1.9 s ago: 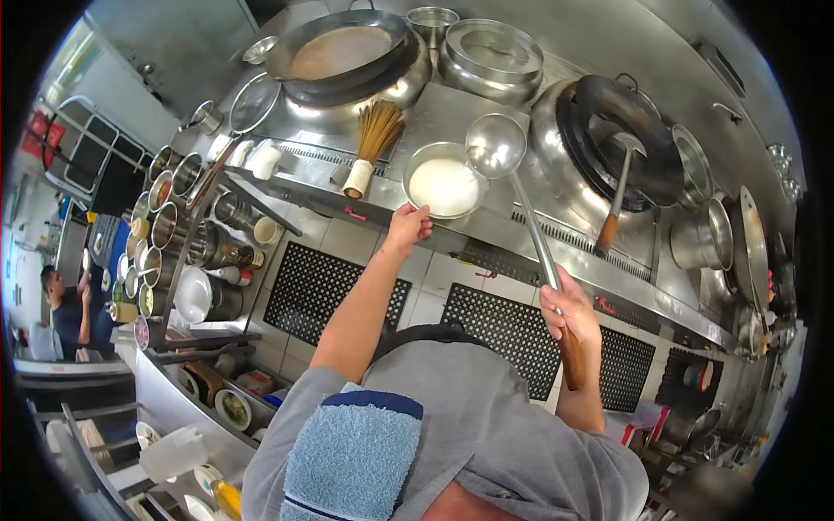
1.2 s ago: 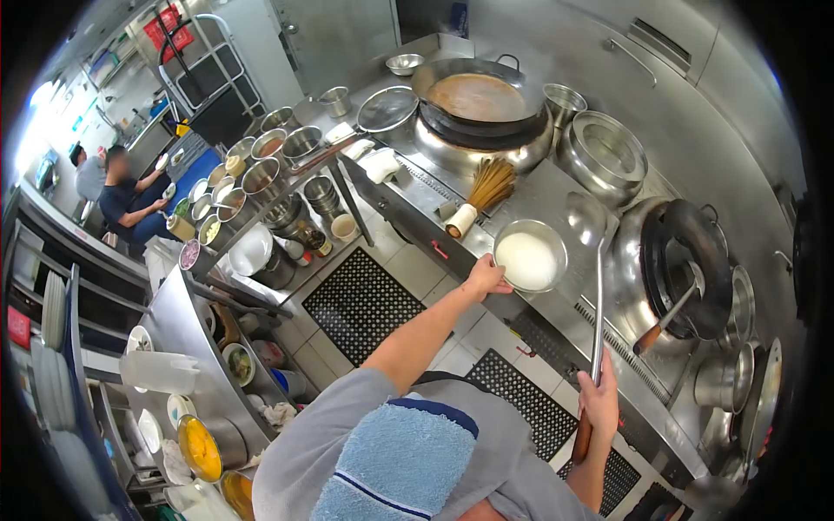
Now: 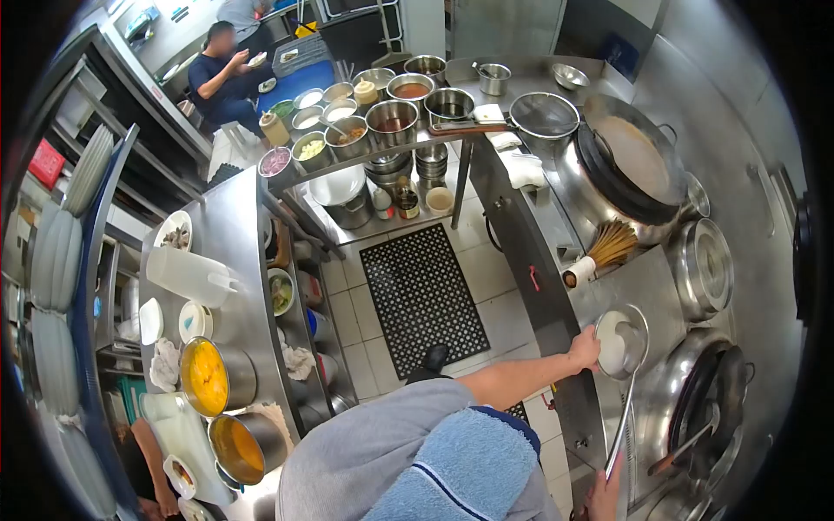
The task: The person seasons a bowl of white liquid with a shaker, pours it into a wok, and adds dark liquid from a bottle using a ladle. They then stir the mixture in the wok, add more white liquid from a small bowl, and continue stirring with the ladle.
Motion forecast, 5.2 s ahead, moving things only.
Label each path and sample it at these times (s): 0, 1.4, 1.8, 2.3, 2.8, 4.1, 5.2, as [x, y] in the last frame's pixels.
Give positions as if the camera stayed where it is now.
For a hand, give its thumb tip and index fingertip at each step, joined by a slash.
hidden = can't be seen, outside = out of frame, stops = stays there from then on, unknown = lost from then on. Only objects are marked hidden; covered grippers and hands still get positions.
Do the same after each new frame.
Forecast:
left hand: [599, 341]/[597, 339] [599, 346]/[600, 340] [599, 347]/[601, 340] [601, 352]/[600, 346] [596, 369]/[591, 363] [604, 350]/[606, 345] [603, 353]/[604, 348]
right hand: [603, 473]/[608, 467] [585, 468]/[594, 463] [589, 480]/[600, 471] [588, 463]/[613, 438] [583, 478]/[614, 444] stops

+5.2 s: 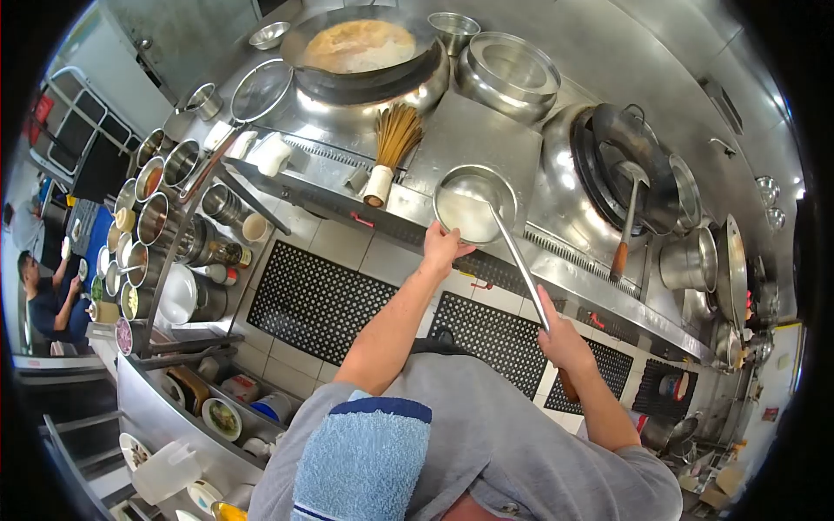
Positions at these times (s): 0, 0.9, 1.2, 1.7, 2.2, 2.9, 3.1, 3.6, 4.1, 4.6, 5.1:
long steel ladle with wooden handle: [515, 254] [515, 260] [532, 275] [514, 274] [527, 270] [531, 275] [535, 262] [527, 268] [530, 250] [505, 252] [506, 256]
left hand: [459, 230]/[457, 224] [457, 229]/[455, 223] [454, 229]/[450, 231] [454, 229]/[452, 226] [452, 230]/[446, 231] [449, 230]/[446, 229] [450, 229]/[446, 231] [448, 233]/[448, 225] [399, 249]/[398, 251] [367, 224]/[372, 220] [367, 225]/[369, 220]
right hand: [546, 336]/[546, 288] [544, 341]/[544, 293] [551, 354]/[556, 304] [537, 355]/[542, 305] [547, 334]/[549, 286] [552, 350]/[553, 303] [552, 339]/[557, 291] [554, 346]/[554, 307] [551, 339]/[557, 293] [506, 352]/[528, 309] [497, 350]/[524, 309]

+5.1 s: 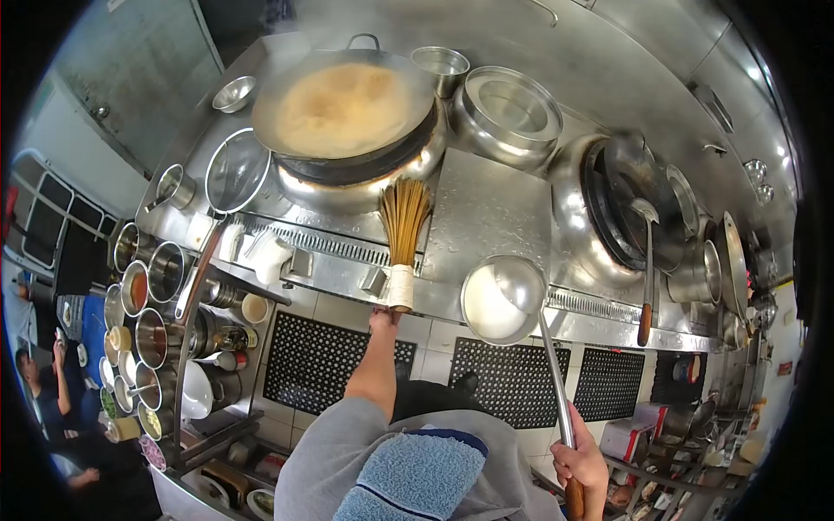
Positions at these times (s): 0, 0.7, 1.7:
left hand: [382, 306]/[382, 299] [384, 301]/[381, 297] [394, 314]/[395, 311]

